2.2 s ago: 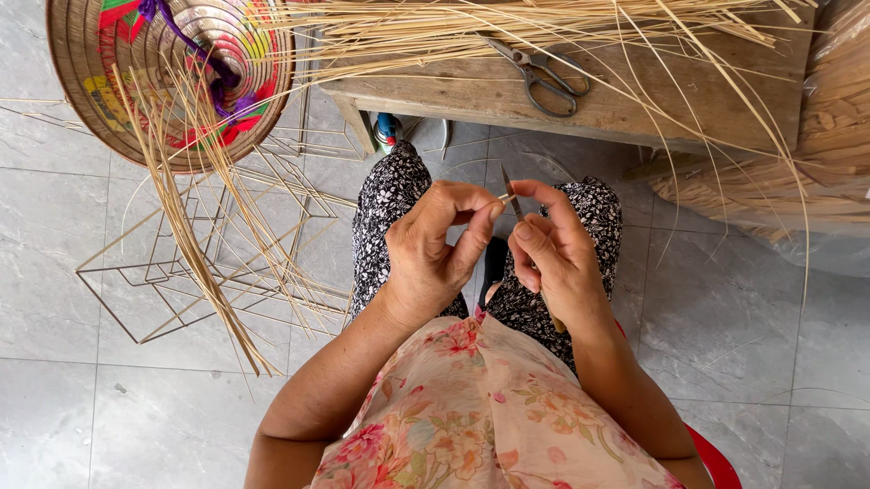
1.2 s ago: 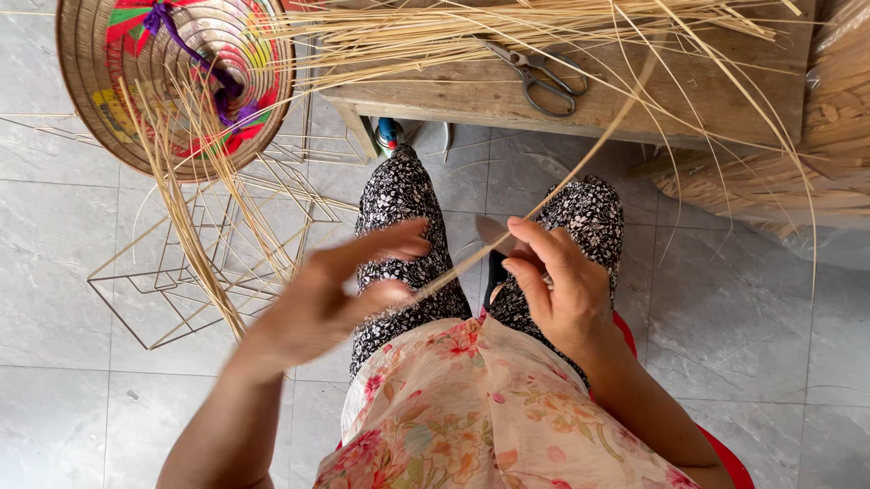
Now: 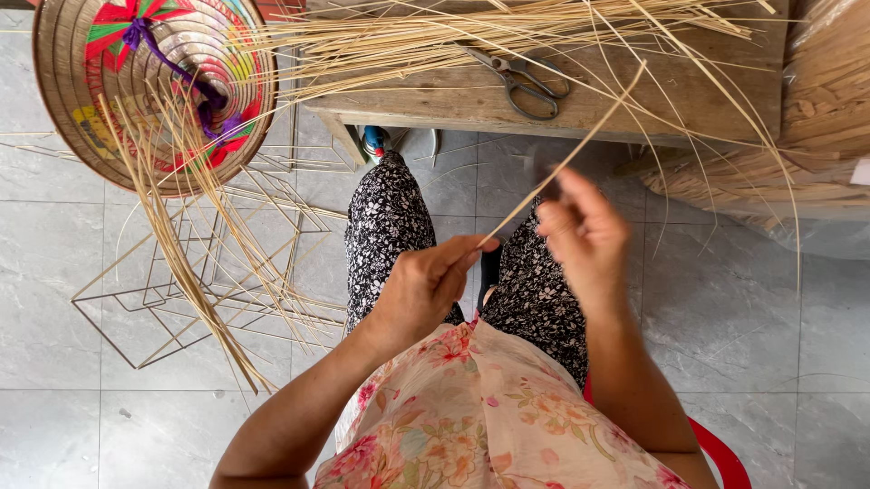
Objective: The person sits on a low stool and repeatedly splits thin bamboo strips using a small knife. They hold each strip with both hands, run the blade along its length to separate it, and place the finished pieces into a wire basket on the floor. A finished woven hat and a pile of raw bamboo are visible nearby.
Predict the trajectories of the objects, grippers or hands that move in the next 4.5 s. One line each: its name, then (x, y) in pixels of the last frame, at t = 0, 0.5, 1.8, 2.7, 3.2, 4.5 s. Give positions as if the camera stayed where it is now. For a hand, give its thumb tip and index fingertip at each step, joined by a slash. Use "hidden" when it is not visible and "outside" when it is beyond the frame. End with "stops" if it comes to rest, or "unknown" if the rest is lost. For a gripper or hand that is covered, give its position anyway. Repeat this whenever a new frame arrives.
small knife with wooden handle: (551, 197) (588, 185) (536, 206) (505, 227) (504, 230) (472, 220)
thin bamboo strip: (560, 168) (523, 204) hidden hidden hidden hidden
long flat bamboo strip: hidden hidden hidden hidden (141, 244) (418, 130)
left hand: (475, 256)/(490, 242) (435, 287)/(449, 279) (225, 211)/(167, 202) (173, 259)/(149, 262) (165, 273)/(168, 282) (350, 293)/(355, 274)
right hand: (545, 205)/(551, 169) (582, 170)/(595, 128) (529, 175)/(521, 160) (495, 199)/(484, 187) (494, 201)/(482, 188) (453, 206)/(431, 184)

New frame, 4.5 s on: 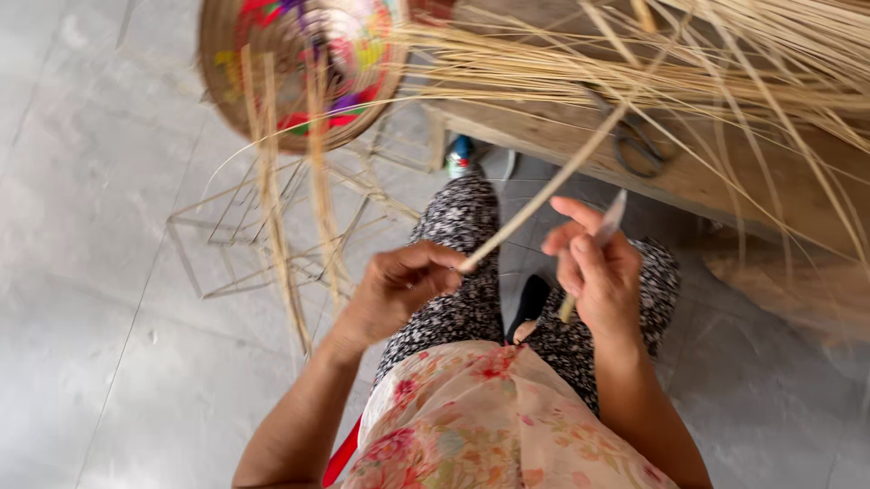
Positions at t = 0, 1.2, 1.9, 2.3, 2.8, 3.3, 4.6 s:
small knife with wooden handle: (593, 255) outside (663, 319) (643, 324) (635, 320) (638, 318) (575, 322)
long flat bamboo strip: (578, 156) (860, 347) (634, 264) (636, 266) (626, 262) (628, 266) (572, 232)
left hand: (451, 280)/(462, 265) (641, 294)/(645, 266) (623, 276)/(637, 255) (626, 276)/(646, 255) (619, 271)/(635, 251) (617, 275)/(631, 256) (638, 203)/(646, 200)
right hand: (580, 236)/(563, 209) outside (689, 316)/(650, 251) (660, 313)/(642, 260) (652, 309)/(638, 263) (652, 301)/(638, 264) (556, 272)/(549, 260)

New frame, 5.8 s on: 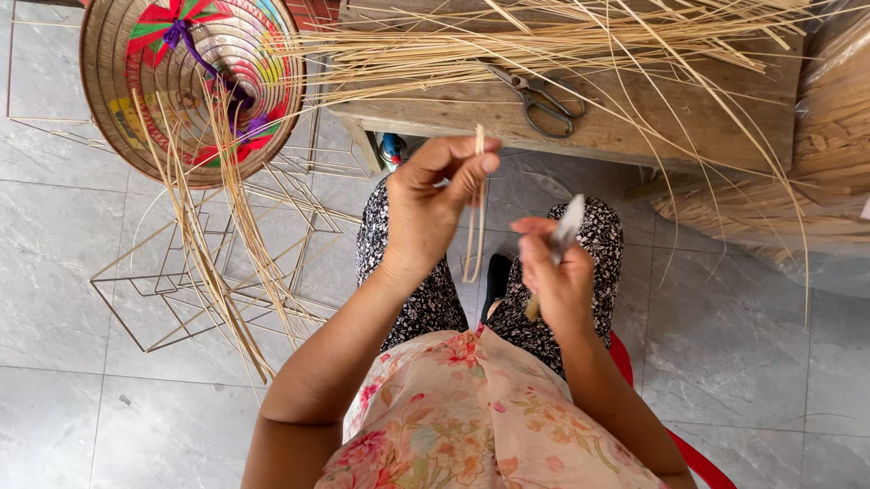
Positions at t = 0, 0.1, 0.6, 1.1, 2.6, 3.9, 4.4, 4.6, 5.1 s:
small knife with wooden handle: (555, 255) (534, 253) (527, 259) (517, 262) (648, 321) (592, 292) stops
long flat bamboo strip: (477, 211) (488, 225) (438, 217) (403, 193) (524, 258) (454, 272) (455, 270) (454, 260) (448, 258)
narrow bamboo sliver: hidden hidden (493, 230) (475, 222) (551, 252) (462, 232) (463, 228) (461, 225) (457, 219)
left hand: (492, 166)/(495, 150) (505, 183)/(506, 165) (497, 213)/(497, 198) (463, 179)/(460, 163) (630, 424)/(702, 444) (585, 240)/(605, 207) (578, 238)/(600, 205) (582, 239)/(599, 207) (572, 233)/(591, 207)
right hand: (528, 243)/(519, 234) (499, 246)/(498, 239) (491, 250)/(491, 251) (477, 262)/(479, 259) (621, 330)/(593, 346) (611, 287)/(601, 220) stops

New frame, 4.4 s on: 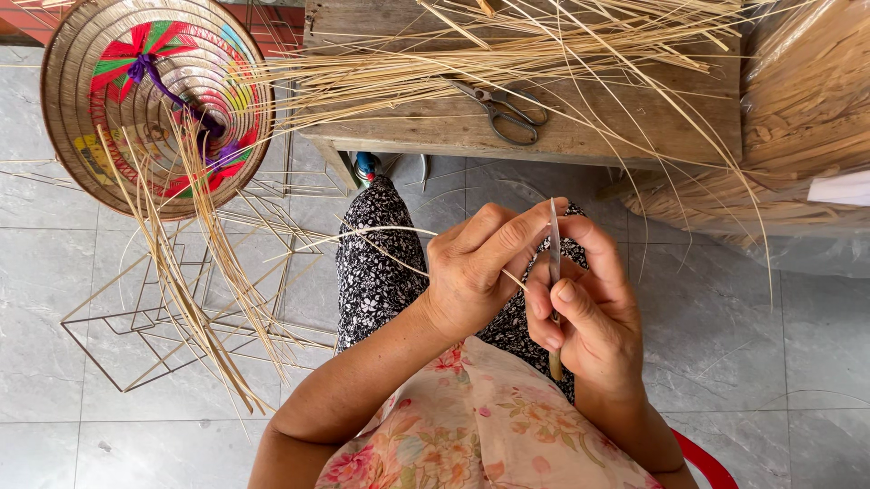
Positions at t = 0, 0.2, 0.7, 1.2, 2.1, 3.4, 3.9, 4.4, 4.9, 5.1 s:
small knife with wooden handle: (555, 285) (555, 286) (554, 285) (550, 281) (565, 271) (509, 282) (515, 279) (516, 270) (547, 251) (577, 210)
long flat bamboo strip: (424, 274) (421, 265) (416, 263) (414, 263) (409, 277) (351, 259) (356, 216) (352, 257) (349, 283) (349, 291)
narrow bamboo sliver: (428, 232) (425, 230) (421, 225) (419, 223) (425, 229) (456, 140) (434, 143) (467, 191) (507, 206) (525, 212)
left hand: (540, 232)/(554, 198) (543, 232)/(554, 200) (533, 228)/(545, 201) (528, 236)/(538, 202) (534, 234)/(544, 209) (402, 15)/(403, 64) (309, 6)/(323, 39) (166, 87)/(185, 106) (362, 268)/(349, 280) (496, 340)/(499, 321)
right hand: (566, 283)/(560, 219) (572, 284)/(558, 217) (571, 281)/(559, 216) (566, 274)/(551, 227) (583, 258)/(564, 208) (485, 250)/(475, 238) (493, 250)/(487, 240) (495, 261)/(481, 273) (560, 218)/(511, 229) (562, 206)/(526, 192)

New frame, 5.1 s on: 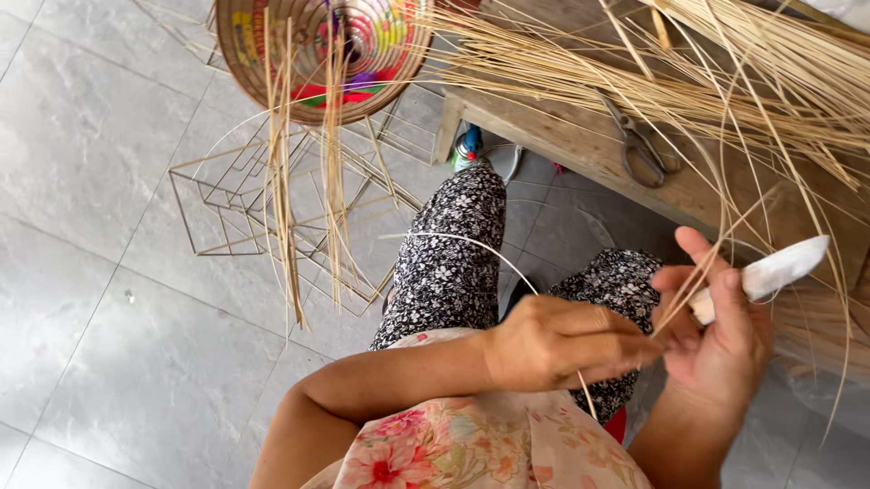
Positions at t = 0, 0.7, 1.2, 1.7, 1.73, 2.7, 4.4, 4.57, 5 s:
small knife with wooden handle: (741, 285) (406, 235) (380, 258) (386, 234) (387, 233) (709, 254) (847, 331) (783, 309) (654, 265)
long flat bamboo strip: (503, 258) (480, 271) (483, 237) (480, 244) (478, 242) (570, 208) (736, 253) (593, 251) (614, 246)
narrow bamboo sliver: (707, 265) (355, 208) (357, 209) hidden hidden hidden hidden hidden hidden
left hand: (638, 369)/(658, 352) (587, 346)/(605, 337) (608, 353)/(636, 343) (626, 353)/(664, 339) (626, 351)/(665, 338) (738, 230)/(786, 175) (396, 159)/(364, 115) (512, 197)/(516, 161) (628, 241)/(656, 225)
right hand: (728, 275)/(689, 247) (381, 213)/(370, 212) (365, 249)/(365, 253) (371, 241)/(375, 237) (372, 238)/(375, 232) (680, 245)/(681, 231) (860, 292)/(855, 279) (643, 246)/(636, 239) (622, 242)/(631, 233)

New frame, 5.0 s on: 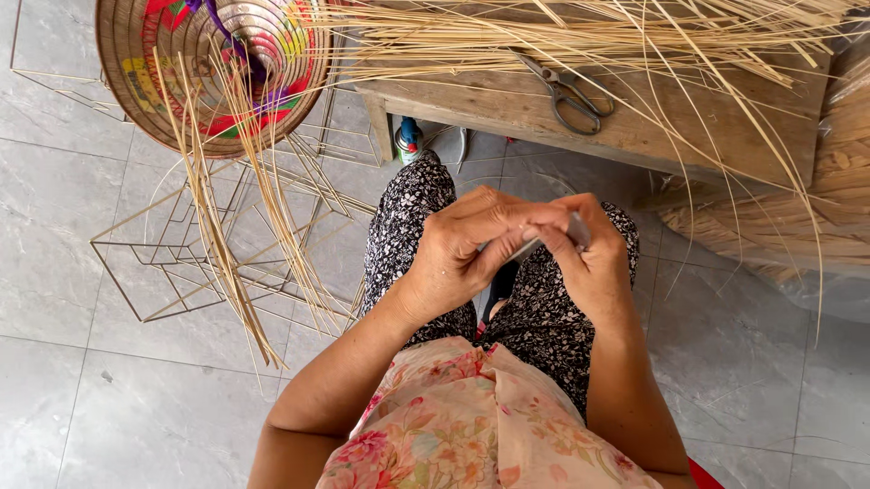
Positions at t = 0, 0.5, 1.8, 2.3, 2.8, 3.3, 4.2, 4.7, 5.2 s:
small knife with wooden handle: (578, 242) (583, 264) (563, 261) (563, 249) (569, 279) (533, 288) (523, 288) (528, 272) (381, 273)
long flat bamboo strip: (530, 238) (558, 219) (546, 224) (556, 213) (551, 214) (506, 182) hidden hidden (316, 252)
left hand: (534, 235)/(552, 215) (549, 217)/(573, 187) (539, 223)/(562, 189) (535, 215)/(551, 189) (538, 219)/(567, 202) (543, 118)/(543, 114) outside (289, 248)/(296, 241) (363, 354)/(377, 334)
right hand: (543, 227)/(549, 216) (600, 264)/(591, 198) (573, 252)/(558, 209) (573, 237)/(558, 199) (559, 222)/(549, 196) (499, 226)/(494, 216) (509, 250)/(506, 241) (519, 241)/(512, 235) (331, 267)/(326, 258)

